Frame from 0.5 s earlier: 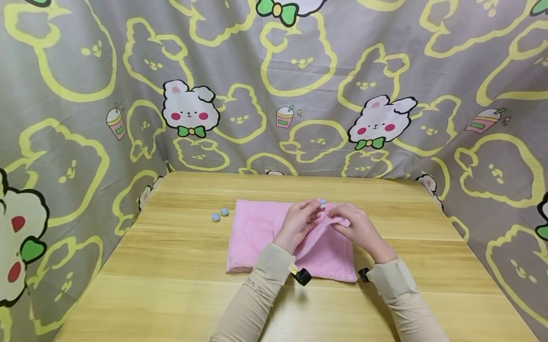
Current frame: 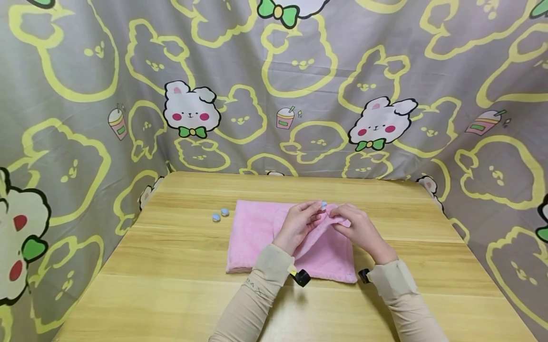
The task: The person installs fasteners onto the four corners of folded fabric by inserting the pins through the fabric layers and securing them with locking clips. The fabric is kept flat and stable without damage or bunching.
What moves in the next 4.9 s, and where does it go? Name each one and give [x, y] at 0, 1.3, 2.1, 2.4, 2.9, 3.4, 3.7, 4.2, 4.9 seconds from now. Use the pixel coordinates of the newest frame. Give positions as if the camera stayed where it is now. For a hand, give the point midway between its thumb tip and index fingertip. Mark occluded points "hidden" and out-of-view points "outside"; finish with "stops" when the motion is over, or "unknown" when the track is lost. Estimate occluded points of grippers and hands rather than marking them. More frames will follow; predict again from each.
small blue locking clip: [324, 204] [329, 209] [315, 210] [310, 211] [293, 212] stops
left hand: [323, 204] [333, 213] [329, 213] [306, 207] [286, 216] [283, 211] [290, 205] [319, 218] [339, 274]
right hand: [332, 222] [335, 220] [334, 214] [344, 208] [366, 202] [360, 203] [357, 207] [355, 213] [364, 212]

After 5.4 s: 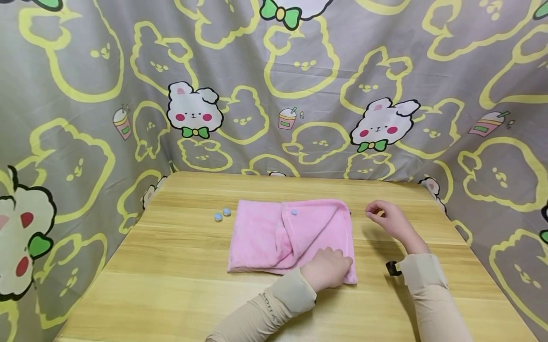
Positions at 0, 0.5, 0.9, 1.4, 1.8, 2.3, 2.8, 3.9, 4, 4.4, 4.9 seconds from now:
small blue locking clip: [218, 217] [218, 217] [218, 217] [218, 217] [218, 217] [218, 217] [218, 217] [218, 217] [218, 217] [224, 213] [230, 209]
small fastener pin: [366, 213] [371, 214] [360, 221] [336, 236] [331, 235] [330, 233] hidden hidden hidden hidden hidden
left hand: [345, 277] [345, 264] [325, 232] [316, 220] [321, 222] [327, 225] [333, 232] [247, 193] [237, 195] [219, 214] [217, 218]
right hand: [369, 214] [371, 214] [362, 222] [337, 237] [332, 237] [329, 223] [330, 230] stops

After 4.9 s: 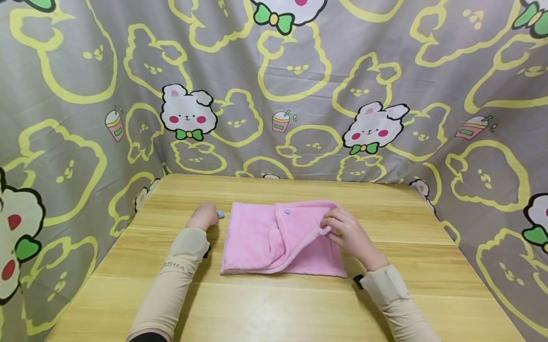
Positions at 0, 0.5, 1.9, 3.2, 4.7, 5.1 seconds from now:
small blue locking clip: [224, 211] [230, 207] [313, 215] [316, 219] [302, 217] [292, 221]
left hand: [211, 220] [229, 212] [314, 216] [316, 220] [293, 220] [285, 221]
right hand: [324, 230] [323, 230] [322, 232] [322, 233] [338, 214] [355, 206]

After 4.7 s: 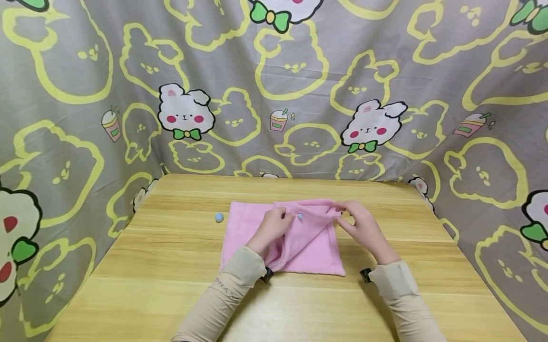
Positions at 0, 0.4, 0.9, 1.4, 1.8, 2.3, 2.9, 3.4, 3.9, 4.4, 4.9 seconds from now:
small fastener pin: hidden [340, 212] [340, 212] [340, 212] [341, 213] [345, 217] [349, 222] [358, 218] [348, 219] [324, 232] [321, 233]
left hand: [291, 220] [284, 220] [279, 212] [302, 222] [320, 243] [327, 261] [331, 271] [329, 266] [311, 229] [305, 225] [310, 228]
right hand: [336, 213] [353, 205] [355, 209] [344, 213] [347, 217] [348, 221] [351, 223] [360, 219] [349, 216] [323, 225] [319, 224]

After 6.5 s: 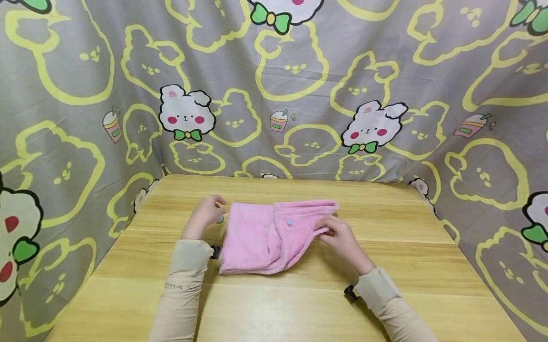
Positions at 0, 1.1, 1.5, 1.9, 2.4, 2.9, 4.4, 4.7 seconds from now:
small blue locking clip: [220, 219] [239, 207] [281, 208] [304, 216] [306, 219] [306, 220] [314, 230] [317, 241]
left hand: [225, 208] [242, 208] [284, 210] [306, 217] [308, 219] [309, 222] [242, 201] [232, 208]
right hand: [316, 233] [316, 233] [317, 233] [316, 233] [316, 233] [316, 234] [323, 239] [328, 247]

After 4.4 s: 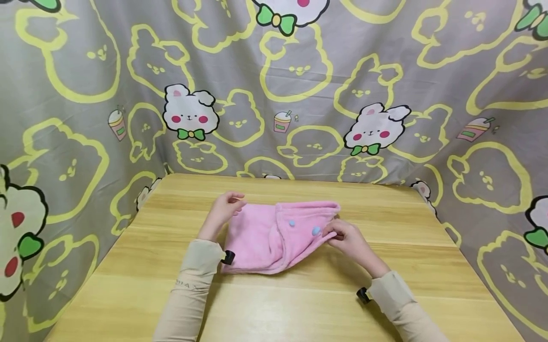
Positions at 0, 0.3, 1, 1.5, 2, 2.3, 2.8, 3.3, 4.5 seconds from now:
small blue locking clip: [292, 222] [292, 222] [292, 222] [292, 222] [292, 222] [293, 223] [295, 222] [296, 222] [329, 250]
small blue locking clip: [316, 231] [319, 241] [327, 257] [328, 258] [328, 258] [328, 258] [328, 258] [328, 258] hidden
left hand: [245, 200] [234, 208] [232, 218] stops
right hand: [325, 240] [330, 247] [345, 270] [328, 224] [292, 203] [286, 210] [289, 213] [290, 215] [332, 248]

